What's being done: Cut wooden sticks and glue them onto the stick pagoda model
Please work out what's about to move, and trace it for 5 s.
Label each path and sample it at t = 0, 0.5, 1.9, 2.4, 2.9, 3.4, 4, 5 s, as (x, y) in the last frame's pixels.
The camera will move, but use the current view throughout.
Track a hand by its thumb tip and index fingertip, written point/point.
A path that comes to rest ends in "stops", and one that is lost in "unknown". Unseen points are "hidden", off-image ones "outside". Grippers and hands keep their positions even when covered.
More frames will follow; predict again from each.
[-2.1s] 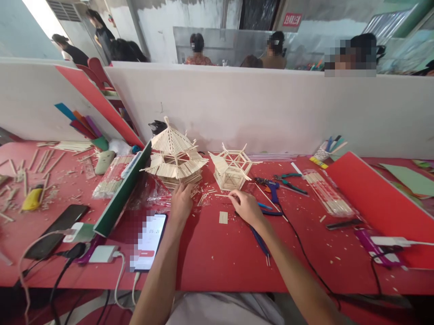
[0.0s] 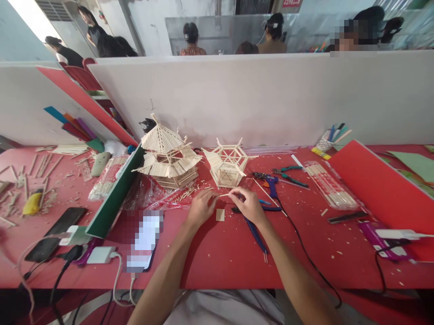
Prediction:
long wooden stick: (270, 199) (270, 199) (265, 190) (260, 191) (267, 183) (246, 193) (235, 223) (239, 223)
left hand: (217, 196)/(218, 198) (217, 200)/(220, 202) (195, 191)/(197, 189) (206, 194)/(209, 194) (212, 197)/(215, 198) (219, 201)/(222, 200) (216, 194)/(217, 192) (219, 215)/(223, 201)
right hand: (230, 194)/(229, 196) (230, 194)/(230, 195) (259, 187)/(257, 187) (262, 192)/(259, 191) (267, 180)/(263, 176) (247, 193)/(248, 193) (225, 211)/(219, 200) (229, 198)/(229, 192)

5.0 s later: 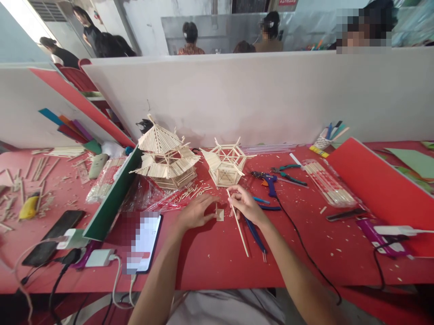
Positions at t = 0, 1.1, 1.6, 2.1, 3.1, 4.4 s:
long wooden stick: (238, 223) (234, 237) (248, 218) (246, 190) (247, 189) (235, 186)
left hand: (218, 215)/(221, 200) (221, 203)/(222, 203) (218, 200)/(215, 201) (221, 200)/(219, 202) (222, 203)/(226, 201) (227, 207)/(226, 202)
right hand: (227, 198)/(227, 192) (220, 210)/(225, 205) (228, 200)/(223, 201) (224, 197)/(225, 198) (224, 199)/(226, 198) (222, 202)/(224, 199)

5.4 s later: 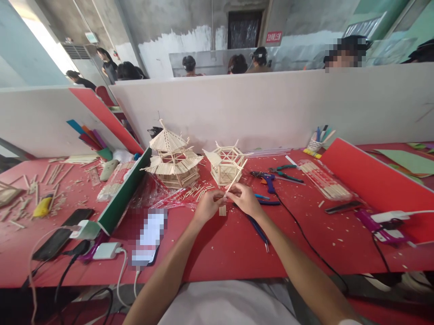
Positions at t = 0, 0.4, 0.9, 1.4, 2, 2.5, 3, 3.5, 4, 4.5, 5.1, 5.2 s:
long wooden stick: (235, 179) (236, 178) (228, 172) (227, 173) (224, 172) (220, 170) (220, 168) (217, 167) (214, 165) (215, 166) (222, 168) (222, 167)
blue-handled cutter: (255, 226) (255, 226) (255, 226) (252, 217) (250, 204) (246, 194) (242, 189) (233, 192) (233, 188) (232, 189) (238, 196) (239, 195)
left hand: (229, 199)/(231, 198) (229, 197)/(228, 199) (225, 195)/(222, 197) (222, 194)/(219, 197) (224, 195)/(219, 196) (221, 193)/(217, 194) (221, 192)/(217, 194) (219, 191)/(217, 192) (217, 189)/(214, 191) (218, 190)/(215, 192) (223, 195)/(219, 197) (223, 195)/(219, 197)
right hand: (227, 192)/(225, 189) (227, 193)/(225, 190) (234, 191)/(231, 188) (242, 216)/(248, 197) (238, 197)/(234, 189) (240, 184)/(233, 177) (240, 184)/(234, 188) (233, 183)/(232, 197) (238, 180)/(230, 195) (235, 186)/(238, 199) (239, 197)/(246, 199) (239, 196)/(245, 201)

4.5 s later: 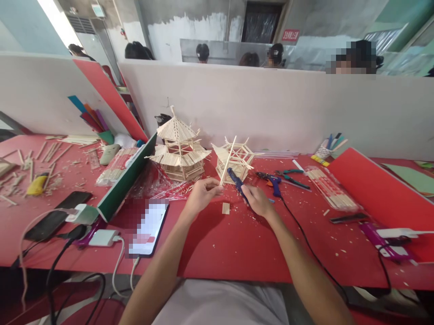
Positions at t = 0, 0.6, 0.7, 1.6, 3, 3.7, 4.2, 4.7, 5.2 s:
long wooden stick: (228, 162) (234, 165) (234, 163) (233, 167) (232, 170) (237, 171) stops
blue-handled cutter: (240, 187) (245, 195) (246, 195) (240, 196) (240, 197) (246, 188) (245, 191) (244, 192) (244, 195)
left hand: (225, 186)/(221, 189) (230, 192)/(224, 194) (229, 192)/(224, 194) (229, 195)/(224, 198) (227, 196)/(222, 198) (221, 206)/(219, 207) (219, 207)/(222, 205) (221, 211)/(223, 205) (214, 195)/(221, 191)
right hand: (242, 184)/(243, 198) (244, 196)/(250, 199) (244, 195)/(249, 200) (236, 198)/(242, 199) (235, 200)/(243, 203) (242, 191)/(249, 197) (240, 193)/(247, 198) (240, 194)/(245, 197) (239, 197)/(245, 200)

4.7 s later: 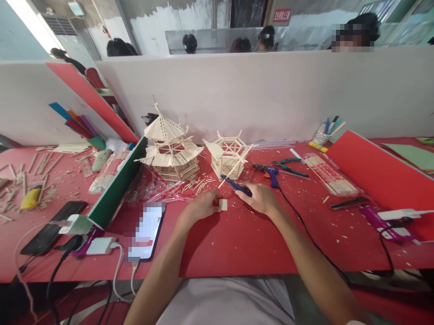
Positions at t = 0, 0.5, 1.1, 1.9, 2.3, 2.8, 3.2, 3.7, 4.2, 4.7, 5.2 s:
long wooden stick: (235, 166) (235, 166) (235, 166) (235, 166) (235, 166) (209, 162) (226, 170) (234, 176) (251, 177) (246, 181) (244, 181)
blue-handled cutter: (239, 188) (240, 191) (232, 199) (230, 198) (231, 197) (237, 188) (244, 199) (249, 212) stops
left hand: (218, 209)/(221, 202) (211, 193)/(218, 189) (214, 200)/(226, 190) (216, 199)/(226, 191) (215, 199)/(227, 190) (216, 189)/(220, 184) (218, 196)/(223, 196) (221, 199)/(228, 199) (219, 199)/(225, 198) (217, 208)/(223, 198) (218, 209)/(225, 199)
right hand: (236, 190)/(242, 193) (236, 193)/(243, 195) (230, 202)/(239, 204) (230, 202)/(238, 202) (230, 201)/(237, 200) (236, 192)/(241, 187) (238, 195)/(247, 189) (234, 193)/(238, 189) (241, 181)/(241, 183) (238, 187)/(239, 184) (237, 187)/(238, 185)

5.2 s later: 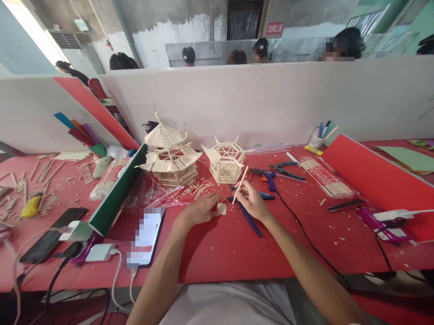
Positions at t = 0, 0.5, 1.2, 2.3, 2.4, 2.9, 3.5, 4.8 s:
long wooden stick: (240, 185) (240, 185) (239, 187) (238, 185) (239, 184) (248, 184) (244, 184) (227, 180)
left hand: (217, 213)/(224, 204) (210, 209)/(222, 201) (217, 215)/(225, 202) (226, 204)/(234, 195) (226, 204)/(234, 195) (228, 193)/(234, 191) (227, 192)/(232, 192) (211, 185)/(215, 187)
right hand: (235, 191)/(236, 189) (235, 192)/(236, 189) (235, 193)/(234, 190) (230, 195)/(230, 189) (230, 194)/(231, 190) (234, 190)/(235, 189) (230, 190)/(230, 190) (226, 178)/(217, 175)

